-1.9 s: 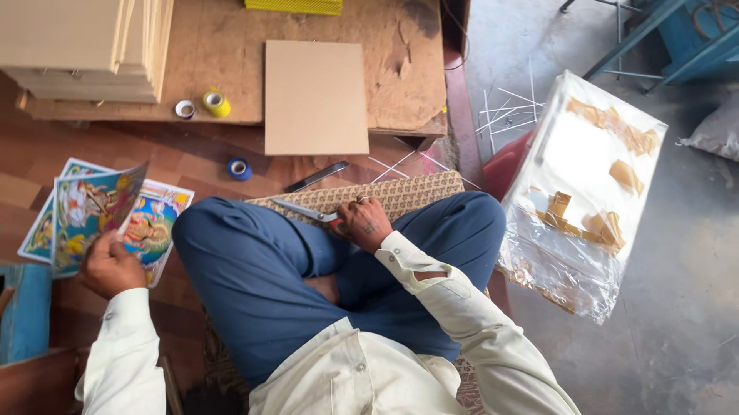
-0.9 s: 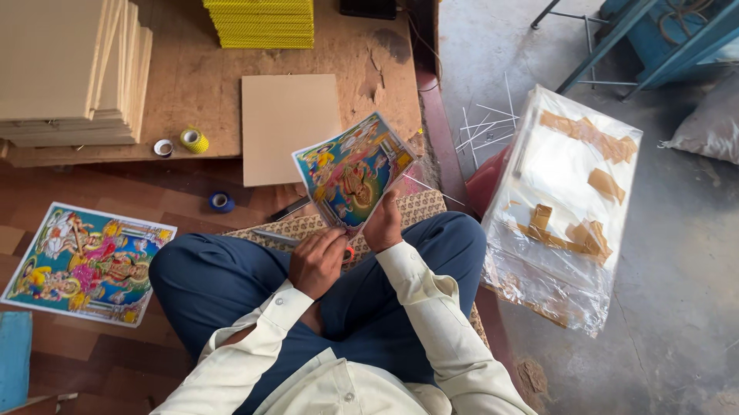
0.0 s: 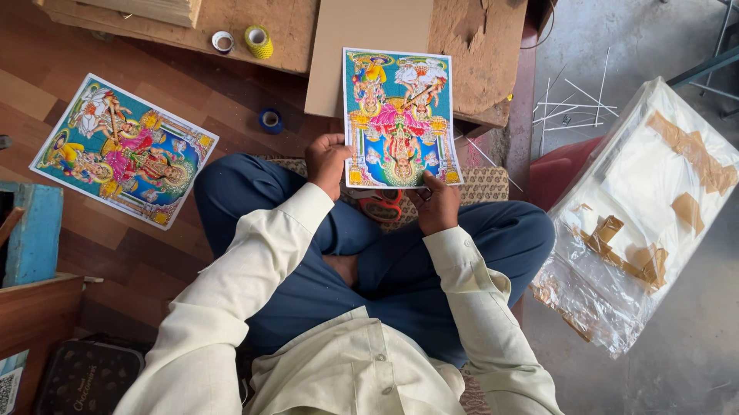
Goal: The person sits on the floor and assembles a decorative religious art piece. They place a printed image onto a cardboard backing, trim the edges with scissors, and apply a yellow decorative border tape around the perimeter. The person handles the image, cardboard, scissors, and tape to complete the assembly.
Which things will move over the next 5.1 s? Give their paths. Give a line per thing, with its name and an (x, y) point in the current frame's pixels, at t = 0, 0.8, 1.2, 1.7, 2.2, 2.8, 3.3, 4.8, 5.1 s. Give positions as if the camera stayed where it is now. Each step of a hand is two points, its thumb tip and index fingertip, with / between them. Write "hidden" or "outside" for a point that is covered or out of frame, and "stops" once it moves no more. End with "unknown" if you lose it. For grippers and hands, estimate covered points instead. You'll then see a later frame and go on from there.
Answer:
colourful deity print: (400, 119) (404, 96) (388, 92) (371, 72) (372, 72) (360, 72) (361, 72) (370, 93) (369, 94)
orange-handled scissors: (379, 205) (379, 205) (359, 198) (366, 207) (380, 225) (396, 244) (410, 239) (399, 174) (398, 174)
left hand: (353, 150)/(351, 143) (339, 114)/(339, 113) (342, 135)/(342, 136) (338, 125)/(342, 125) (351, 130)/(350, 132) (344, 130)/(341, 129) (352, 133)/(353, 131) (399, 146)/(398, 140) (398, 146)/(397, 141)
right hand: (428, 170)/(428, 164) (480, 77)/(495, 55) (384, 221)/(378, 201) (373, 223)/(389, 215) (387, 231)/(372, 221) (384, 257)/(382, 234) (407, 264)/(405, 232) (406, 195)/(397, 193) (404, 195)/(396, 192)

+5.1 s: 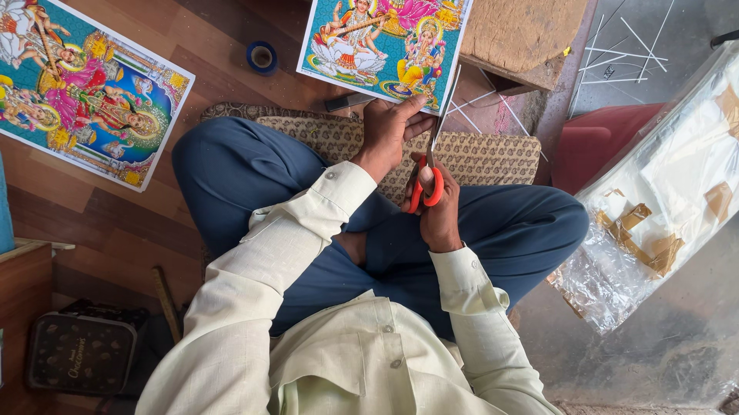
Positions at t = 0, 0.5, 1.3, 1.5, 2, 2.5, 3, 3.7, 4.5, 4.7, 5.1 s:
colourful deity print: (393, 23) (392, 24) (396, 25) (399, 25) (416, 36) (418, 37) (423, 48) (423, 51) stops
orange-handled scissors: (431, 156) (431, 157) (430, 158) (429, 159) (440, 157) (439, 157) (451, 149) (458, 142) (465, 134) stops
left hand: (421, 99)/(420, 89) (420, 100)/(421, 92) (422, 103)/(422, 97) (423, 104)/(423, 97) (431, 118)/(432, 113) (430, 119)/(432, 115) (433, 132)/(434, 125) (432, 139)/(429, 129) (431, 142)/(429, 129) (432, 144)/(429, 126) (432, 144)/(430, 123)
right hand: (427, 167)/(414, 155) (424, 168)/(414, 156) (420, 171)/(413, 161) (421, 169)/(413, 160) (434, 163)/(423, 166) (432, 162)/(420, 162) (447, 155)/(432, 156) (458, 143)/(439, 157) (461, 133)/(444, 148) (463, 128)/(449, 146) (465, 129)/(450, 141)

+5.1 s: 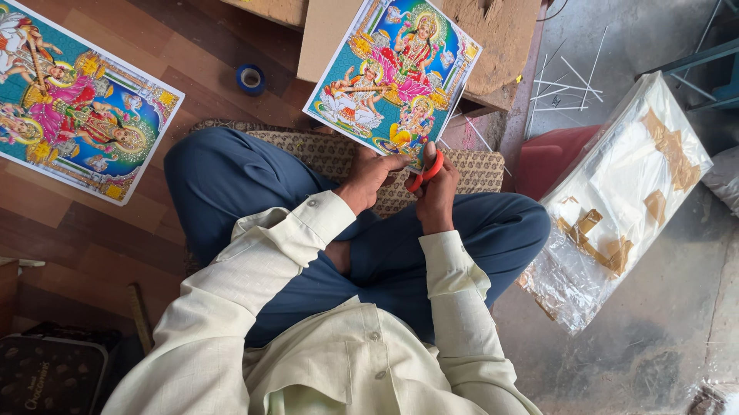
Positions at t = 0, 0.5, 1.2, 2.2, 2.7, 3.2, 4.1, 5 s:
colourful deity print: (394, 81) (392, 86) (390, 93) (389, 101) (375, 68) (366, 26) stops
orange-handled scissors: (435, 144) (445, 134) (448, 132) (450, 134) (456, 145) (446, 141) stops
left hand: (406, 158)/(403, 140) (405, 166)/(404, 145) (401, 176)/(401, 165) (393, 182)/(394, 173) (357, 125)/(359, 136) (371, 94)/(372, 93) (378, 92)/(382, 93) (383, 99)/(385, 109)
right hand: (435, 143)/(422, 156) (441, 136)/(428, 148) (446, 134)/(435, 148) (448, 132)/(437, 143) (446, 137)/(440, 149) (434, 136)/(427, 149) stops

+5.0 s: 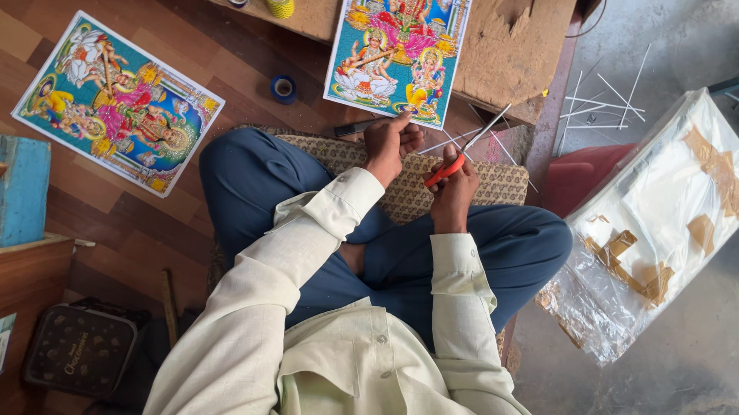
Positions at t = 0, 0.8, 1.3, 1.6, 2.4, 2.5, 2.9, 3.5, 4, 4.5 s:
orange-handled scissors: (463, 152) (386, 183) (385, 192) stops
taped plastic bag of clear sheets: (649, 224) (649, 224) (649, 224) (649, 224) (649, 224) (649, 224) (649, 224) (649, 224) (649, 224) (618, 260)
left hand: (408, 111)/(410, 122) (322, 36)/(301, 6) (335, 91)/(344, 50) (335, 86)/(343, 60) (346, 98)/(341, 62) (346, 98)/(339, 46) (357, 109)/(342, 46) (357, 117)/(344, 79) (360, 83)/(335, 44) (538, 283)/(562, 275)
right hand: (452, 148)/(446, 156) (406, 207)/(406, 174) (426, 136)/(442, 92) (425, 130)/(442, 90) (422, 126)/(442, 90) (424, 126)/(451, 90) (438, 128)/(455, 104) (430, 127)/(466, 95) (580, 321)/(588, 331) (528, 301)/(518, 304)

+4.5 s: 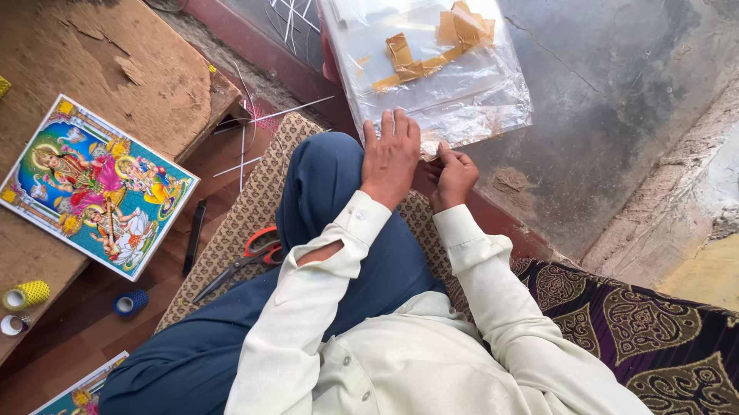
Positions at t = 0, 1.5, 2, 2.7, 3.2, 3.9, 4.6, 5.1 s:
taped plastic bag of clear sheets: (421, 46) (413, 19) (412, 11) outside outside outside outside (409, 1)
left hand: (405, 145)/(406, 119) (403, 121)/(398, 122) (409, 131)/(408, 130) (417, 135)/(417, 127) (418, 132)/(417, 124) (416, 132)/(416, 124) (415, 121)/(414, 117) (396, 102)/(387, 92)
right hand: (443, 145)/(442, 155) (398, 158)/(402, 151) (424, 122)/(435, 104) outside (418, 25)/(401, 15) outside (416, 58)/(412, 45) (507, 86)/(506, 83)

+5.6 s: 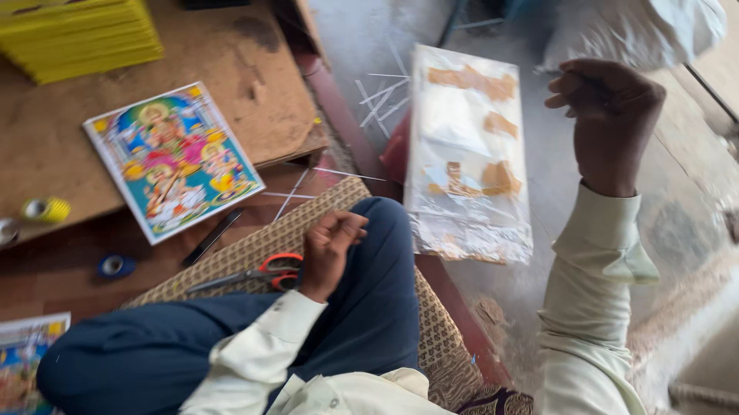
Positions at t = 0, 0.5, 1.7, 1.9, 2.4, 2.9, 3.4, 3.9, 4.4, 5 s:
clear plastic sheet: (485, 161) (316, 80) (354, 172) (360, 187) (363, 269) (372, 257) (385, 260) (377, 275) (279, 257) (177, 239)
left hand: (355, 220)/(362, 221) (129, 214)/(118, 216) (122, 206)/(119, 208) (95, 211)/(97, 214) (420, 282)/(384, 221) (420, 256)/(380, 205) (368, 253)/(359, 259) (344, 265)/(342, 269) (191, 272)/(186, 276) (97, 231)/(83, 248)
right hand: (577, 86)/(565, 72) (333, 6)/(313, 2) unknown

